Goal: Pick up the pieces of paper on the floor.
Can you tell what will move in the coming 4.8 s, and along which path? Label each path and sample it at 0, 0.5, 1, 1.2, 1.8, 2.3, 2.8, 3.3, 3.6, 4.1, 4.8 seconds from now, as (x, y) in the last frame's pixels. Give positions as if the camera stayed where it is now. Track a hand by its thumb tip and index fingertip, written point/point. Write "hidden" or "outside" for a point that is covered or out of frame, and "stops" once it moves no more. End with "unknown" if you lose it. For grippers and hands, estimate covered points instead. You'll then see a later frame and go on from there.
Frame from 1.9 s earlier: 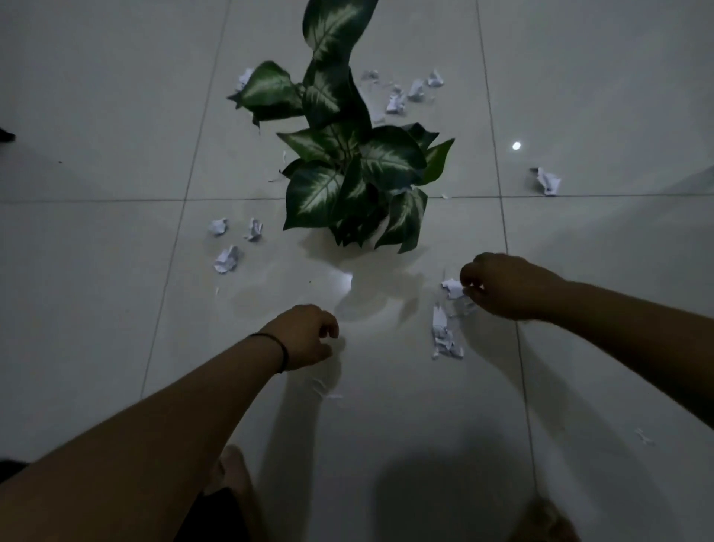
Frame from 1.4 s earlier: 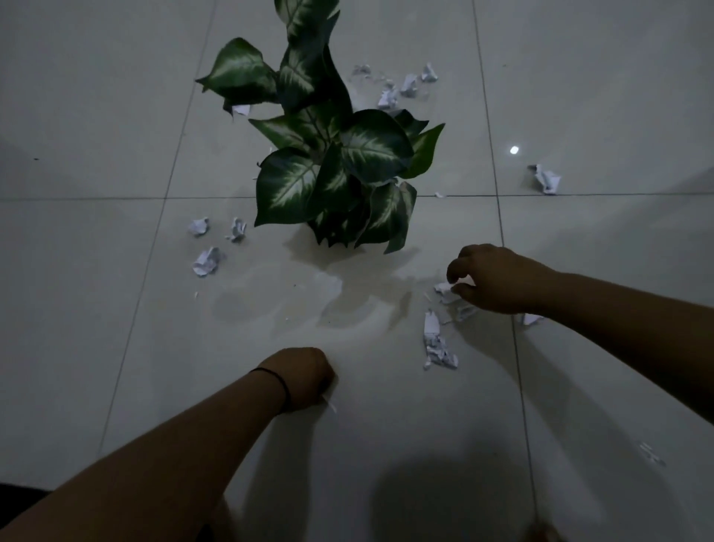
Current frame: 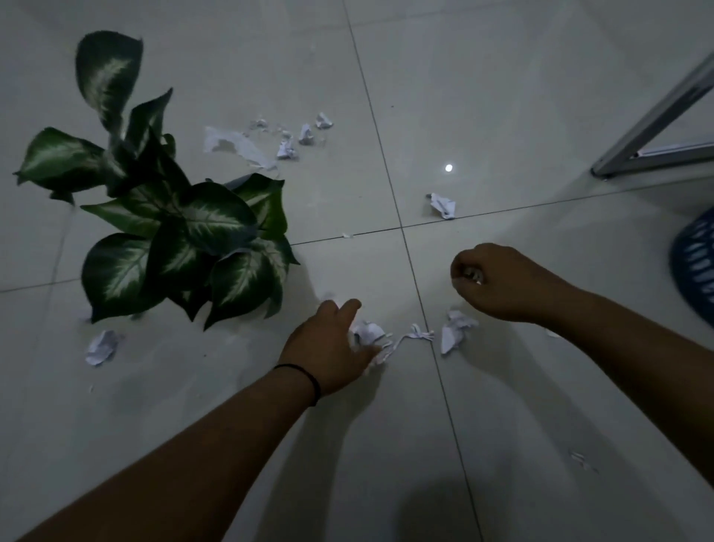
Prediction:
long ragged paper scrap: (382, 353) (394, 341) (385, 334) (385, 328) (382, 328) (381, 328) (399, 329) (364, 329) (371, 349) (431, 362) (403, 342)
left hand: (382, 342)/(360, 297) (389, 345)/(382, 334) (364, 327)/(367, 343) (363, 325)/(379, 326) (382, 332)/(379, 317) (369, 329)/(368, 335) (403, 331)/(391, 322) (355, 330)/(355, 346) (387, 358)/(371, 355) (429, 360)/(436, 359) (402, 340)/(410, 341)
right hand: (456, 279)/(451, 278) (465, 308)/(471, 290) (438, 343)/(448, 314) (441, 331)/(447, 330) (449, 313)/(432, 302) (458, 316)/(441, 304) (481, 308)/(464, 296) (461, 314)/(446, 305) (488, 309)/(495, 317) (566, 448)/(580, 439) (570, 343)/(561, 342)

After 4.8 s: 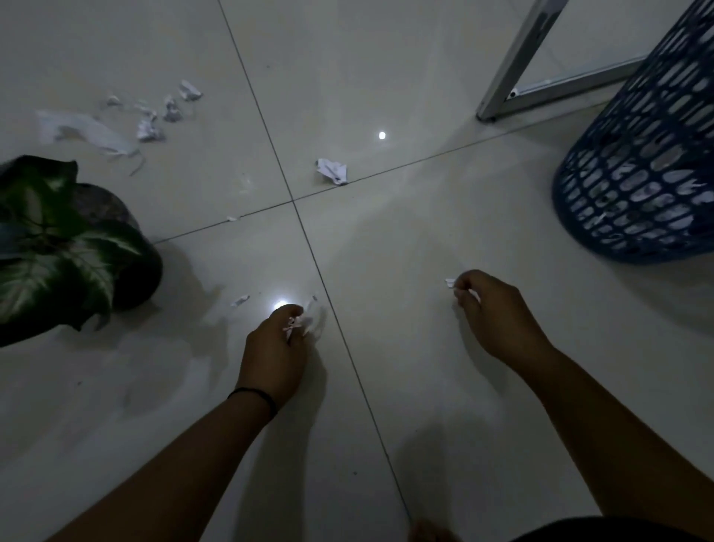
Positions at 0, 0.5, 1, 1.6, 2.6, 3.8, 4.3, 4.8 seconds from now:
long ragged paper scrap: (299, 322) (254, 297) (256, 293) hidden hidden hidden hidden hidden
folded white paper wad: (331, 171) (331, 171) (331, 171) (331, 171) (332, 186) (269, 299) hidden hidden
left hand: (294, 320)/(305, 320) (237, 295)/(237, 286) (242, 295)/(244, 303) (233, 220)/(231, 254) (224, 222)/(229, 225) (207, 331)/(223, 330) outside outside
right hand: (461, 290)/(455, 291) (447, 288)/(455, 304) (455, 295)/(463, 310) (325, 182)/(340, 171) (336, 184)/(342, 196) (249, 313)/(269, 310) (11, 435)/(21, 435) outside

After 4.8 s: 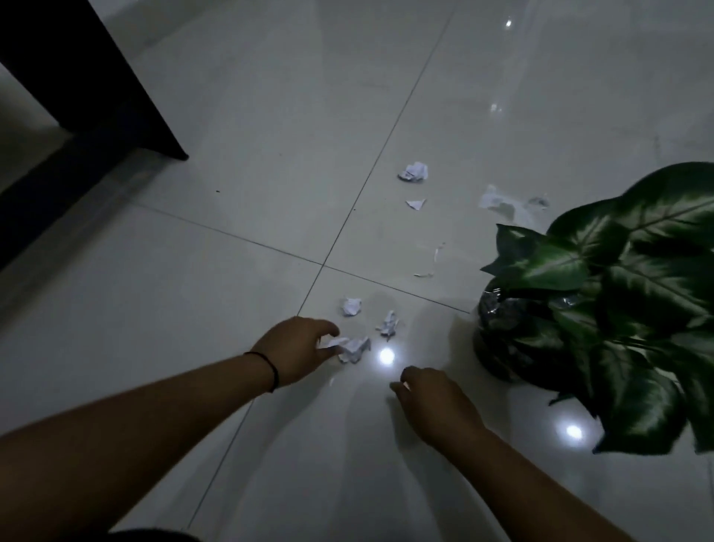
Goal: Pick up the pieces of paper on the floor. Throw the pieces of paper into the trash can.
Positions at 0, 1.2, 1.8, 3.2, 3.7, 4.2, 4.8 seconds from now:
small white paper ball: (351, 306) (354, 313) (339, 292) (326, 362) (322, 359) (406, 237) hidden
small twisted paper scrap: (387, 324) (385, 345) hidden hidden hidden hidden hidden
left hand: (345, 342)/(337, 334) (348, 314)/(342, 315) (355, 294)/(335, 303) (337, 385)/(331, 368) (333, 360)/(318, 373) (448, 233)/(440, 262) unknown
right hand: (394, 378)/(402, 387) (388, 339)/(388, 343) (384, 398)/(410, 406) (392, 355)/(397, 352) (397, 364)/(399, 368) (514, 507)/(504, 488) unknown

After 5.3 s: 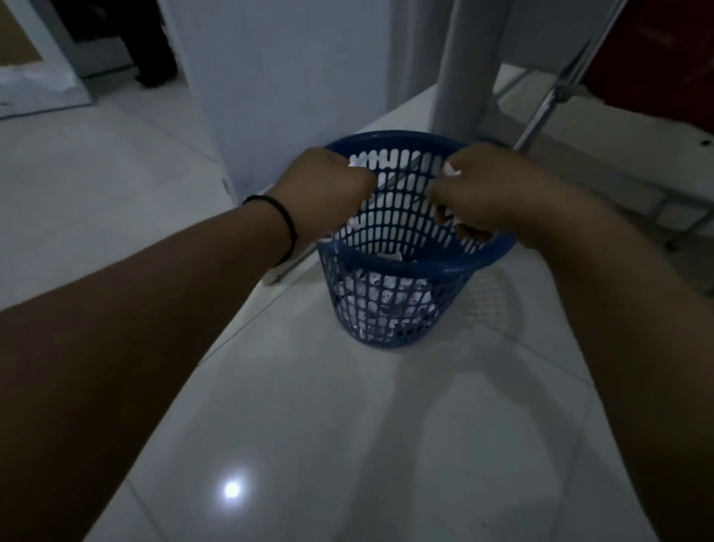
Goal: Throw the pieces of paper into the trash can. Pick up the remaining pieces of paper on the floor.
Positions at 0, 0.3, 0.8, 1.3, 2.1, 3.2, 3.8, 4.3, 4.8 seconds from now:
small white paper ball: (357, 163) (381, 163) hidden hidden hidden hidden hidden hidden hidden
left hand: (369, 178)/(369, 192) (396, 180)/(383, 190) (396, 187)/(400, 177) (328, 144)/(317, 141) outside outside outside outside outside
right hand: (434, 188)/(441, 211) (437, 178)/(441, 194) (449, 188)/(443, 190) (348, 141)/(354, 137) outside outside outside outside outside

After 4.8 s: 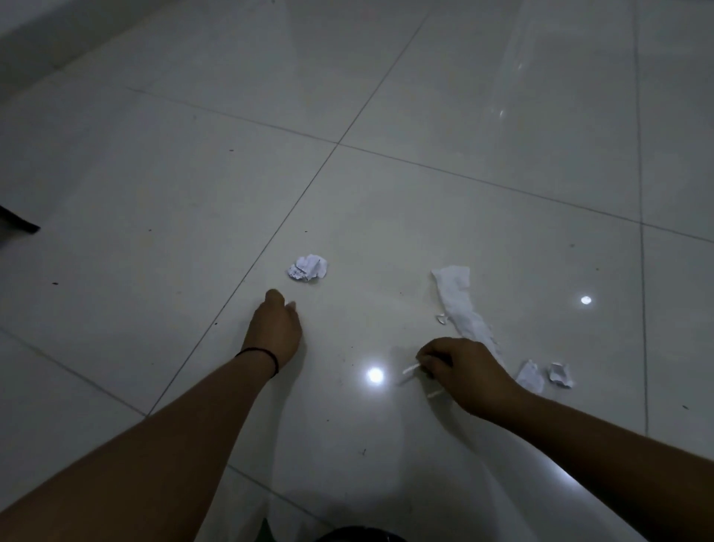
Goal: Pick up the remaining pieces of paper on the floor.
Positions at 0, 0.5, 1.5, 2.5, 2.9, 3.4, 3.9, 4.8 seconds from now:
small crumpled paper scrap: (491, 397) (491, 397) (491, 397) (494, 404) (467, 350) (464, 343) (453, 342) hidden
small crumpled paper scrap: (530, 377) (530, 377) (530, 377) (530, 377) (530, 377) (524, 372) (546, 354) hidden
small crumpled paper scrap: (560, 375) (560, 375) (560, 375) (545, 398) hidden hidden hidden hidden
left hand: (289, 303)/(286, 309) (325, 273)/(299, 263) (398, 278)/(382, 314) (502, 415)/(488, 392) (467, 355)/(471, 335) (479, 358)/(468, 318) (447, 348)/(444, 349) (352, 301)/(364, 308)
right hand: (427, 353)/(421, 367) (468, 319)/(490, 328) (551, 311)/(551, 327) (542, 407)/(549, 382) (594, 361)/(581, 350) (512, 383)/(528, 362) (560, 361)/(553, 358) (482, 333)/(495, 347)

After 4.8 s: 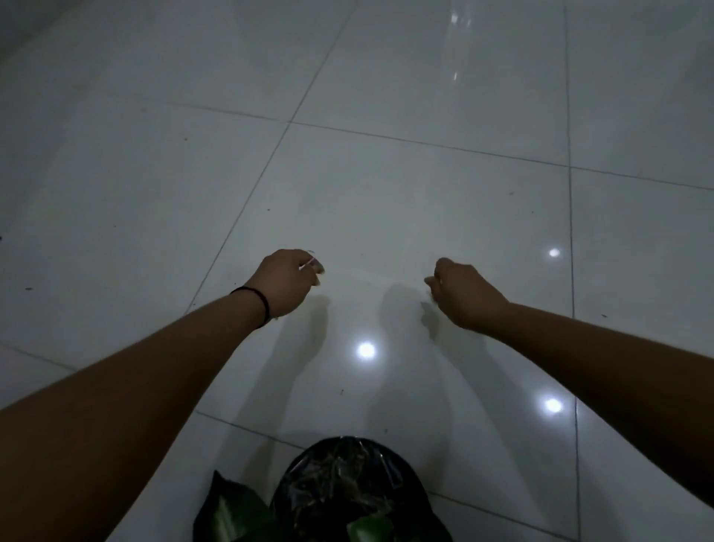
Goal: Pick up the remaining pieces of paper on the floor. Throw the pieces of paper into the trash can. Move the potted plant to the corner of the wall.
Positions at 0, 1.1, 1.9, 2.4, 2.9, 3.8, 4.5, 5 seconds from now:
potted plant with green leaves: (335, 497) (335, 497) (335, 497) (335, 497) (335, 497) (335, 497) (335, 497) (393, 453)
left hand: (312, 261)/(324, 267) outside unknown
right hand: (430, 276)/(443, 286) outside unknown

